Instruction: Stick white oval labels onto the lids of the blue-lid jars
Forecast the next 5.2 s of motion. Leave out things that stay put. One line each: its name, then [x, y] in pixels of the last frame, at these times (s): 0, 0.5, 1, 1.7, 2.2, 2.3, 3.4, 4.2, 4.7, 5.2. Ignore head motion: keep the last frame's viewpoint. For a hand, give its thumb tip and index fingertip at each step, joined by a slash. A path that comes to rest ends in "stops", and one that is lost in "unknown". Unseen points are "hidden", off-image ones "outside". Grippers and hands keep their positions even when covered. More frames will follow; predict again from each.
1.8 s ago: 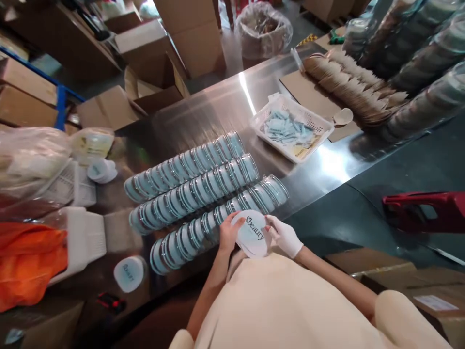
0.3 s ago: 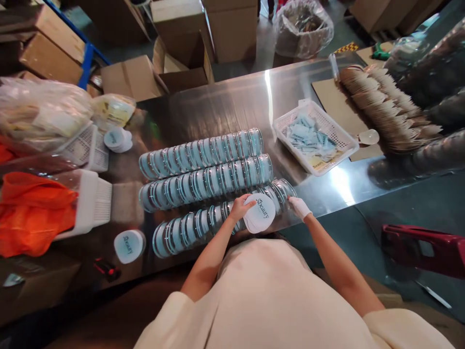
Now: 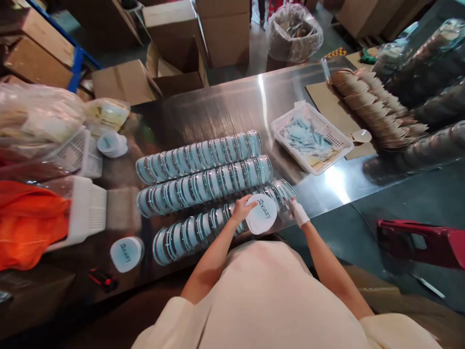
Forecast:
stack of white oval labels: [261, 214] [254, 229] [252, 215] [253, 216] [242, 229] [241, 228] [240, 221] [218, 228] stops
white oval label: hidden [271, 204] [281, 197] hidden hidden hidden hidden hidden hidden hidden
left hand: [258, 202]/[256, 198] [257, 209]/[255, 208] [248, 203]/[248, 199] [249, 203]/[249, 200] [240, 216]/[242, 209] [238, 214]/[240, 207] [236, 210]/[237, 205] [211, 220]/[215, 209] stops
right hand: [290, 196]/[284, 201] [286, 205]/[285, 204] [285, 193]/[287, 196] unknown

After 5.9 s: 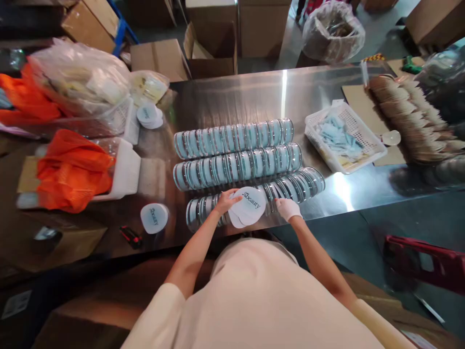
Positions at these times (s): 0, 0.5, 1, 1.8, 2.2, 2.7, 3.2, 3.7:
stack of white oval labels: [247, 207] [244, 209] [245, 228] [230, 208] [229, 209] [224, 229] [217, 210] [217, 209]
white oval label: hidden hidden hidden hidden hidden [263, 208] [254, 198] hidden
left hand: [244, 196]/[242, 191] [239, 200]/[236, 197] [244, 211]/[241, 212] [225, 199]/[226, 192] [225, 198]/[226, 193] [221, 214]/[226, 206] [210, 197]/[213, 190] [208, 197]/[212, 191]
right hand: [276, 198]/[275, 203] [276, 205]/[275, 206] [271, 215]/[270, 215] unknown

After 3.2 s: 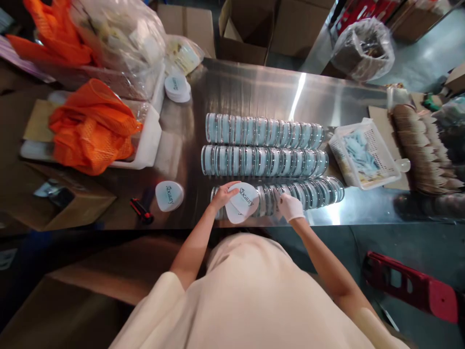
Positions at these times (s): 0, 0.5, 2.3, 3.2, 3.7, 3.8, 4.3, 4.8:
stack of white oval labels: [242, 203] [241, 202] [232, 205] [223, 205] [224, 208] [224, 209] [219, 207] [212, 224]
left hand: [239, 189]/[240, 183] [238, 189]/[237, 183] [228, 190]/[229, 185] [220, 192]/[222, 189] [220, 194]/[222, 191] [220, 194]/[222, 191] [217, 193]/[216, 194] [212, 204]/[213, 204]
right hand: [281, 201]/[281, 203] [275, 199]/[270, 202] unknown

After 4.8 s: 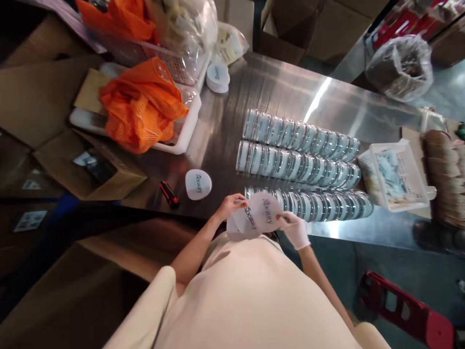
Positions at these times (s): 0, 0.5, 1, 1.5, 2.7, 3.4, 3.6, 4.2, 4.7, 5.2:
stack of white oval labels: [243, 222] [241, 217] [241, 217] [245, 215] [232, 221] [237, 223] [237, 226] [232, 212] [229, 215] [213, 193]
white oval label: hidden hidden hidden hidden [256, 214] [250, 224] [244, 226] [248, 207] [243, 213] hidden
left hand: [247, 203]/[244, 202] [247, 202]/[246, 200] [247, 201]/[245, 201] [249, 199]/[245, 198] [242, 204]/[244, 204] [238, 205]/[245, 199] [235, 210]/[243, 203] [246, 206]/[243, 199] [243, 205]/[242, 202] [205, 185]/[201, 177]
right hand: [280, 218]/[277, 218] [277, 211]/[277, 215] [266, 214]/[262, 214] [260, 213]/[258, 220] [269, 218]/[268, 220] [260, 223]/[260, 226] [260, 225]/[260, 227] [255, 205]/[254, 209] [247, 205]/[240, 210] [246, 203]/[247, 213]

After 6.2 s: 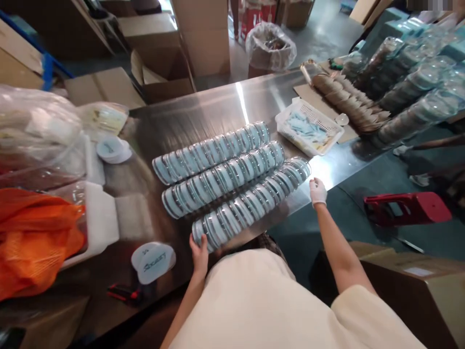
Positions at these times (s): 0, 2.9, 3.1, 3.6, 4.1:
left hand: [202, 235]/[193, 232] [187, 232]/[185, 233] [200, 222]/[182, 223] [291, 197]/[286, 180] [290, 196]/[284, 179]
right hand: [312, 180]/[314, 178] [299, 177]/[295, 181] [305, 178]/[300, 176] [292, 174]/[294, 174] [299, 195]/[297, 197]

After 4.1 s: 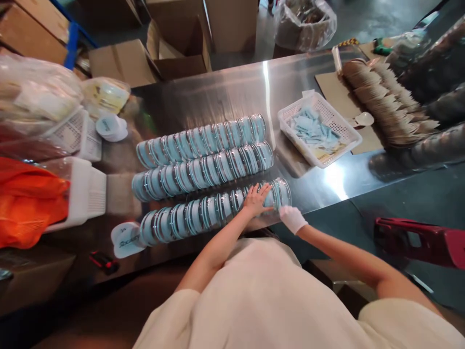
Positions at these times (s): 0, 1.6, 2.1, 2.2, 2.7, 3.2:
left hand: [271, 207]/[270, 187] [270, 206]/[263, 183] [258, 208]/[249, 188] [256, 205]/[249, 188] [244, 198]/[245, 187] [238, 214]/[234, 195]

